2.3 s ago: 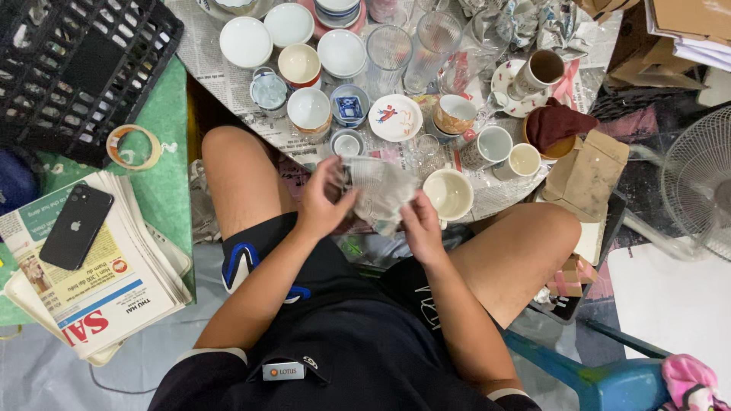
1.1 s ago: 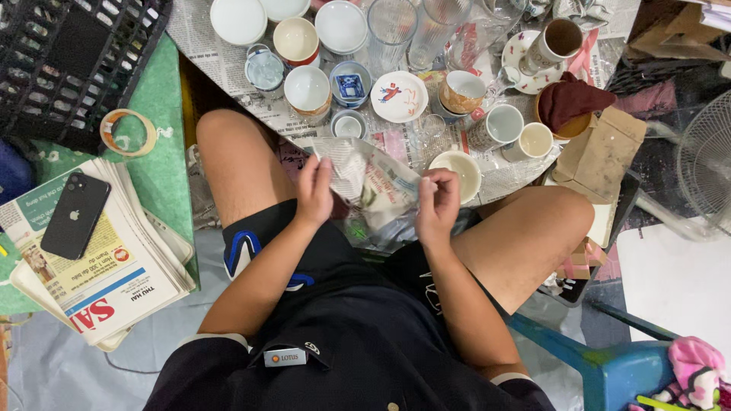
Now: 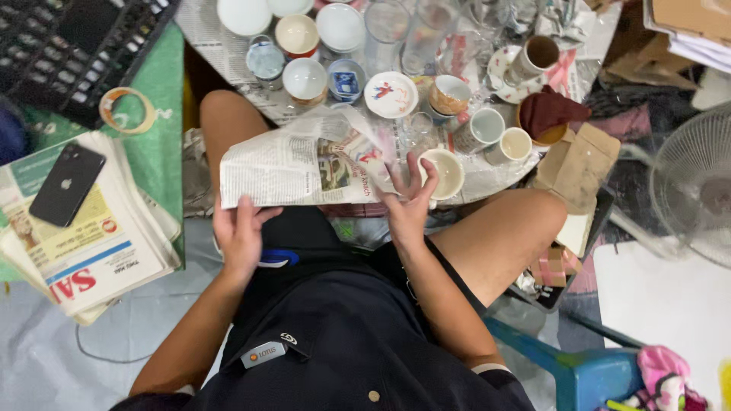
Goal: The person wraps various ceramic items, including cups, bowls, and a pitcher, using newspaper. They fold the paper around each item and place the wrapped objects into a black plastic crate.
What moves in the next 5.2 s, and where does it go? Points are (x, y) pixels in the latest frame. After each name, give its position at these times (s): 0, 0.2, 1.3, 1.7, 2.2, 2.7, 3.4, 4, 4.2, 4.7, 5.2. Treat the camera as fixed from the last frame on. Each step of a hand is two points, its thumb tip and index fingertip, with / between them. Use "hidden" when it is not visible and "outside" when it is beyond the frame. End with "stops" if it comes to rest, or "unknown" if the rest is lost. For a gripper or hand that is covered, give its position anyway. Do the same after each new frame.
black-and-white newspaper sheet with red SAIGON title: (306, 163) (268, 180) (252, 151) (216, 199) (228, 179) (225, 166) (233, 175) (226, 190) (224, 187) (229, 194) (270, 177)
small plain white dish: outside outside outside outside outside outside outside (264, 166) (254, 185) (243, 191) hidden
left hand: (244, 197)/(245, 181) (217, 233)/(220, 221) (264, 199)/(249, 164) (279, 218)/(271, 167) (302, 171)/(296, 131) (299, 166)/(295, 133) (299, 173)/(298, 151) (309, 243)/(311, 224) (291, 262)/(294, 250) (176, 196)/(173, 192) (241, 221)/(232, 187)
right hand: (382, 195)/(420, 162) (350, 205)/(364, 169) (316, 170)/(317, 162) (299, 197)/(299, 189) (312, 35)/(310, 14) unknown

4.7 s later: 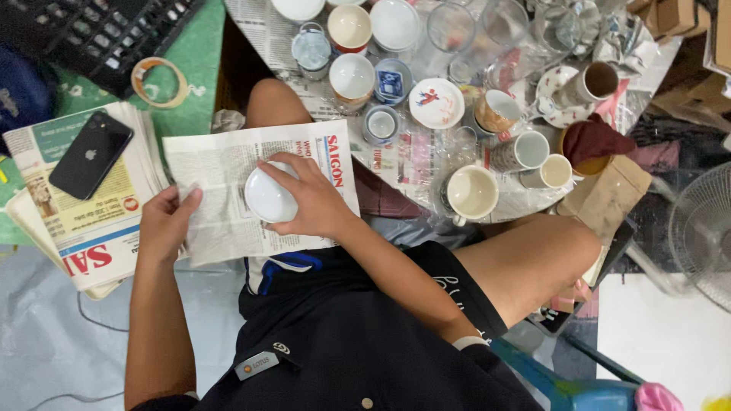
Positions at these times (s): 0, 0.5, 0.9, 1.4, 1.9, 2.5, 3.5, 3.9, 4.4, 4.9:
black-and-white newspaper sheet with red SAIGON title: (254, 188) (303, 183) (302, 185) (281, 191) (264, 196) (267, 210) (285, 209) (274, 208) (266, 202) (276, 189)
left hand: (201, 185)/(197, 179) (268, 224)/(263, 188) (281, 218)/(266, 187) (292, 212)/(285, 184) (259, 183)/(244, 149) (268, 175)/(280, 161) (291, 201)/(289, 169) (267, 202)/(268, 173) (250, 220)/(252, 230) (285, 218)/(276, 198)
right hand: (272, 229)/(258, 164) (276, 228)/(276, 161) (312, 180)/(324, 130) (319, 171)/(308, 167) (273, 247)/(276, 185) (275, 250)/(276, 188) (289, 192)/(300, 187) (284, 182)/(275, 164) (285, 210)/(269, 195) (284, 248)/(282, 200)

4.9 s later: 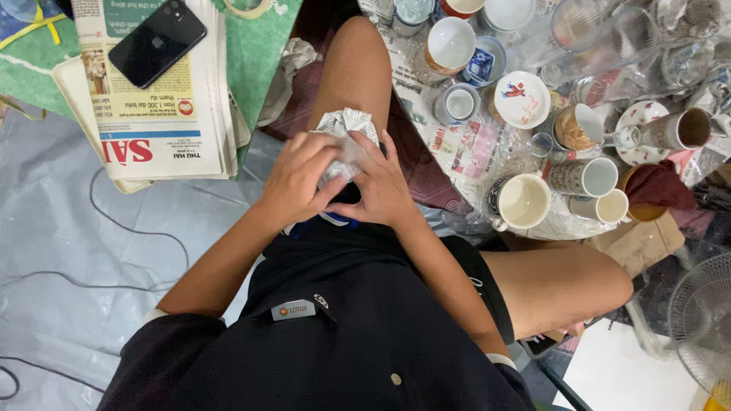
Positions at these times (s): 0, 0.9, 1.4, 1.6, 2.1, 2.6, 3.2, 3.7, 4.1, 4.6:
black-and-white newspaper sheet with red SAIGON title: (344, 146) (343, 144) (346, 142) (341, 138) (358, 146) (353, 147) (500, 187) (729, 183) outside outside
left hand: (343, 178)/(340, 155) (323, 188)/(339, 171) (339, 176)/(339, 167) (338, 165)/(333, 156) (342, 164)/(365, 137) (336, 174)/(355, 142) (445, 192)/(484, 181) (569, 229)/(635, 203) (543, 269)/(604, 264) (547, 255)/(602, 248)
right hand: (328, 207)/(340, 157) (341, 190)/(335, 150) (341, 193)/(337, 153) (341, 178)/(338, 155) (354, 172)/(344, 160) (352, 182)/(342, 166) (493, 217)/(495, 202) (683, 217)/(698, 207) outside (707, 161)/outside

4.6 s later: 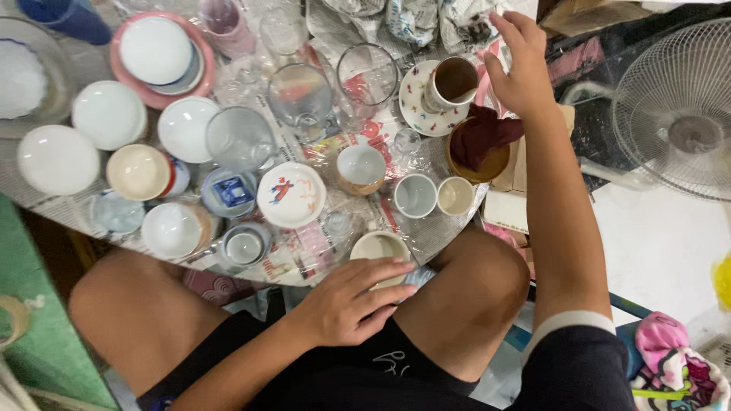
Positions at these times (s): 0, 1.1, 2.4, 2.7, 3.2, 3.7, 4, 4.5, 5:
newspaper sheet with yellow and green panels: hidden hidden (197, 330) (301, 290) (277, 288) (281, 312) (247, 317) (238, 327) (267, 311)
left hand: (392, 308)/(412, 287) outside (156, 343)/(151, 321) (276, 312)/(266, 303) (241, 294)/(255, 284) (228, 358)/(229, 349) (214, 341)/(207, 352) (297, 359)/(291, 355) (245, 332)/(234, 334)
right hand: (486, 56)/(492, 17) outside (198, 355)/(187, 318) (298, 294)/(304, 275) (311, 277)/(308, 267) (327, 269)/(322, 259) (337, 336)/(348, 302) (296, 340)/(274, 317) (331, 286)/(303, 278)

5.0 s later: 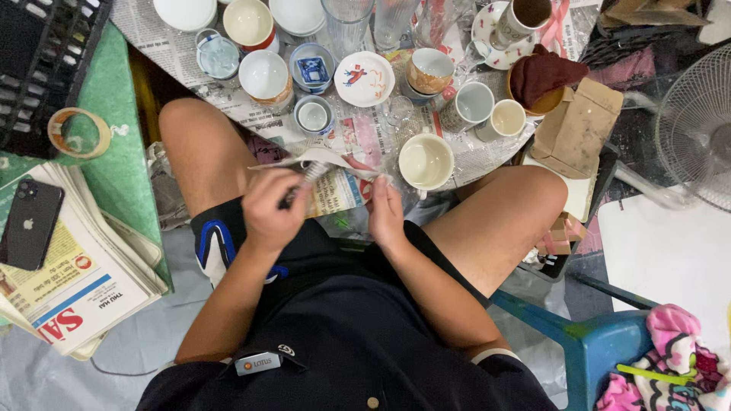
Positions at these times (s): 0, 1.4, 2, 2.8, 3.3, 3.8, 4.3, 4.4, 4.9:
newspaper sheet with yellow and green panels: (323, 183) (203, 187) (202, 192) (211, 194) (199, 194) (227, 189) (250, 187) (252, 186) (222, 200)
white saucer with red and blue figure: (364, 79) (364, 79) (371, 78) (350, 98) (225, 188) (231, 193) (226, 182) (229, 183) hidden
left hand: (308, 182)/(302, 177) (274, 210)/(260, 172) (283, 221)/(272, 190) (277, 217)/(272, 203) (203, 244)/(193, 232) (175, 223)/(173, 198) (235, 230)/(219, 203) (236, 229)/(220, 203) (213, 218)/(212, 210)
right hand: (380, 179)/(355, 171) (346, 156)/(336, 168) (372, 98)/(357, 117) (345, 123)/(334, 153) (253, 189)/(268, 210) (258, 194)/(274, 213) (284, 142)/(301, 114) (281, 146)/(294, 121) (238, 223)/(222, 198)

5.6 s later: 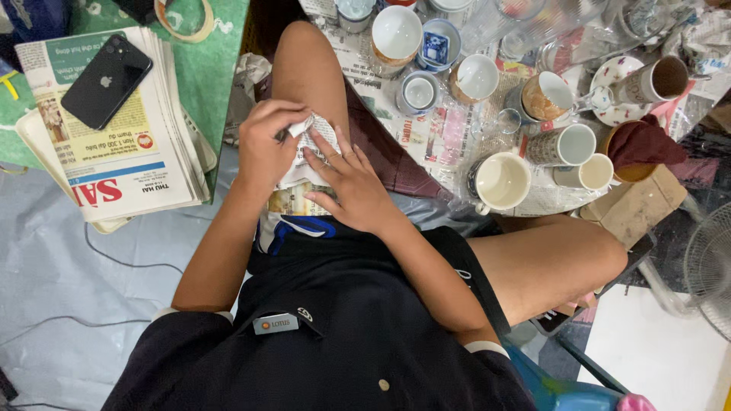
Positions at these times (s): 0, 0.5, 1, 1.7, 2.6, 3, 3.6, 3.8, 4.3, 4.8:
newspaper sheet with yellow and green panels: (305, 166) (321, 168) (307, 161) (290, 162) (309, 146) (306, 149) (302, 143) (301, 142) (360, 148) (553, 156)
left hand: (301, 127)/(307, 108) (319, 151)/(312, 117) (317, 157)/(312, 117) (254, 170)/(256, 173) (300, 204)/(315, 162) (301, 197)/(312, 166) (301, 165)/(282, 153) (297, 159)/(276, 133) (348, 151)/(346, 125) (481, 205)/(501, 160)
right hand: (307, 199)/(305, 152) (351, 184)/(361, 167) (321, 169)/(320, 142) (308, 177)/(296, 134) (325, 192)/(317, 157) (310, 203)/(308, 142) (311, 180)/(299, 146) (308, 190)/(294, 160) (362, 184)/(351, 150) (537, 181)/(552, 162)

